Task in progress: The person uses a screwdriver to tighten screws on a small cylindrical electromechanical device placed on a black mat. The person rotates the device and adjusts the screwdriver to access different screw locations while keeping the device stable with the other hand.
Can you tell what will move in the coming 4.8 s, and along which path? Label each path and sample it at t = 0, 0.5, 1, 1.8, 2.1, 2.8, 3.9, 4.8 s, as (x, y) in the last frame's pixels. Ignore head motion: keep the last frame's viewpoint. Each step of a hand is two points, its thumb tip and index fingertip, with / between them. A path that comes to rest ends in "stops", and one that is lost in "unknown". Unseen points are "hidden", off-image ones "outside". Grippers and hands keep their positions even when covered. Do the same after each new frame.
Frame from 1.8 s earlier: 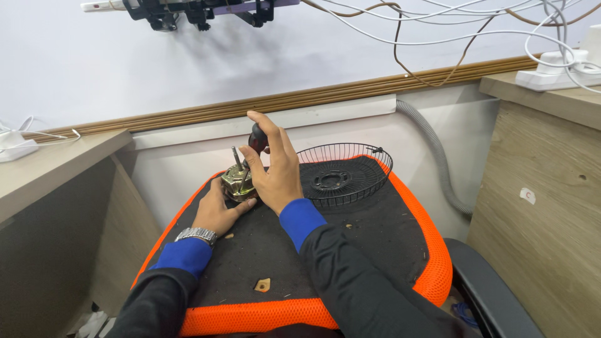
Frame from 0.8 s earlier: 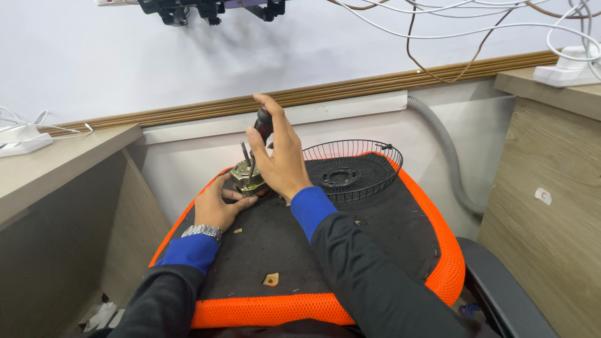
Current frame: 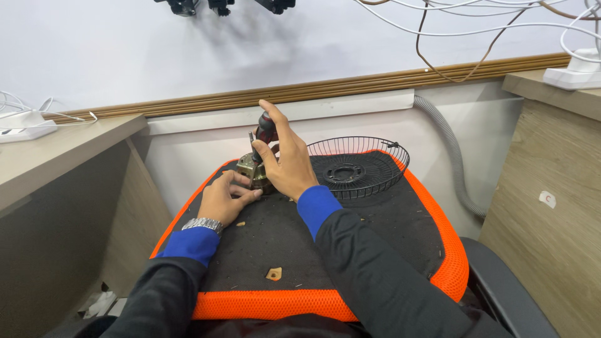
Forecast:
black and red screwdriver: (262, 143) (295, 128) (281, 134) (268, 128) (256, 130) (252, 133) (264, 131) (263, 133)
left hand: (259, 194)/(246, 187) (261, 193)/(247, 187) (261, 194)/(247, 187) (257, 193)/(246, 187) (254, 191)/(244, 186) (268, 198)/(239, 165) (274, 198)/(235, 172) (275, 192)/(240, 168)
right hand: (255, 145)/(264, 102) (304, 111)/(334, 82) (278, 124)/(300, 91) (262, 119)/(268, 80) (240, 119)/(245, 81) (247, 124)/(249, 83) (252, 122)/(256, 84) (247, 129)/(256, 88)

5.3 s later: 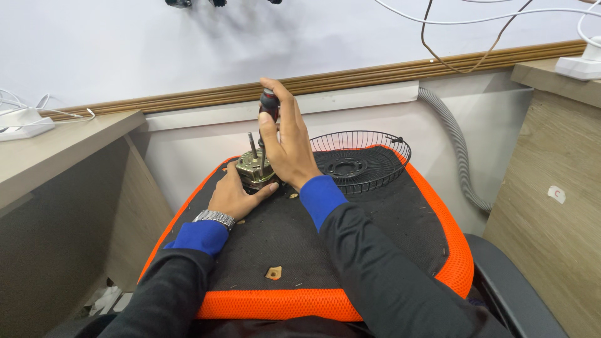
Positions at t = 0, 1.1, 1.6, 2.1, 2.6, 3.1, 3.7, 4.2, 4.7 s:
left hand: (276, 189)/(241, 166) (275, 189)/(240, 167) (274, 189)/(240, 166) (273, 190)/(239, 152) stops

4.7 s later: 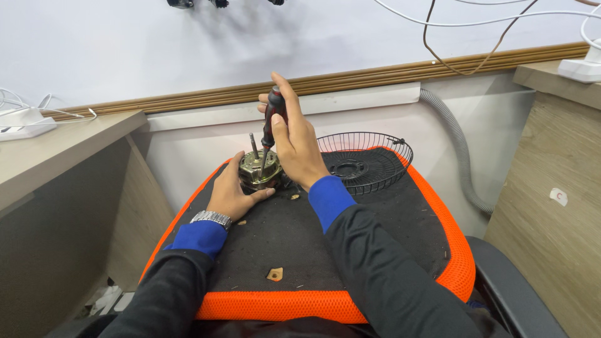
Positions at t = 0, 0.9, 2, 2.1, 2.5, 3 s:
right hand: (271, 112)/(274, 77) (257, 125)/(271, 87) (257, 129)/(268, 89) (261, 123)/(273, 87) (266, 113)/(268, 77) (266, 118)/(270, 78)

